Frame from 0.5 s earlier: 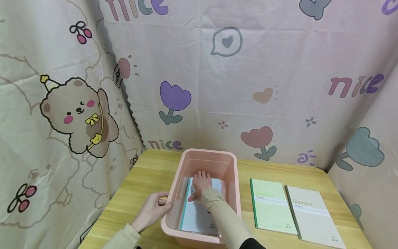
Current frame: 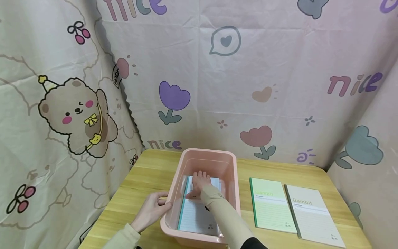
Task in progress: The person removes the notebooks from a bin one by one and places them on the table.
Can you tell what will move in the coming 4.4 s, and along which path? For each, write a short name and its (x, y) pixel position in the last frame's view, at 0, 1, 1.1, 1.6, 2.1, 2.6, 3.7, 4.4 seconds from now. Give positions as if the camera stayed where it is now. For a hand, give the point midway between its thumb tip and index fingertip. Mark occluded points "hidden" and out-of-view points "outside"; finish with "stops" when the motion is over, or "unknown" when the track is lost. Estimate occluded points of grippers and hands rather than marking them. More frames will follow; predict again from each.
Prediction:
light blue Gambit notebook: (200, 204) (204, 199) (204, 198) (205, 192) (206, 183) (211, 170) (272, 185) (285, 213)
right hand: (186, 188) (186, 182) (185, 181) (185, 174) (185, 162) (189, 149) (248, 161) (259, 189)

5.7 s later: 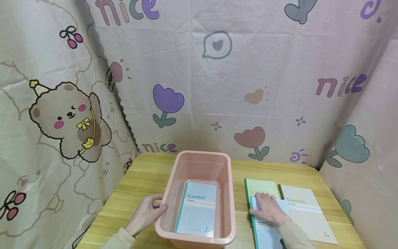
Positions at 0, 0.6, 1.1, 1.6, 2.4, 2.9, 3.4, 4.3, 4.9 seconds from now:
right hand: (250, 207) (249, 209) (248, 210) (247, 204) (243, 191) (238, 178) (219, 168) (185, 166) (182, 172)

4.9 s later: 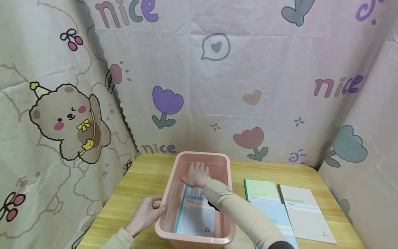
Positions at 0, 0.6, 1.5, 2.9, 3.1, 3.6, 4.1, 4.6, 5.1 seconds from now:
right hand: (182, 173) (183, 186) (182, 195) (183, 195) (183, 194) (183, 194) (182, 193) (182, 190) (184, 188)

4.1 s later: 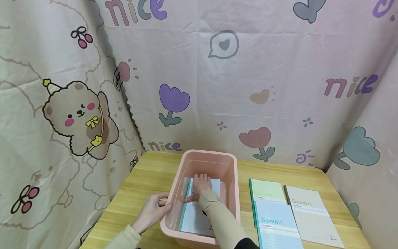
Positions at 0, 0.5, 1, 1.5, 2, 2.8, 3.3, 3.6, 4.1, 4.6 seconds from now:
light blue Gambit notebook: (200, 205) (201, 204) (204, 203) (205, 200) (207, 194) (211, 182) (217, 170) (237, 176) (276, 195) (305, 220)
right hand: (187, 191) (187, 188) (189, 186) (188, 184) (189, 176) (190, 164) (196, 150) (215, 155) (251, 174) (277, 195)

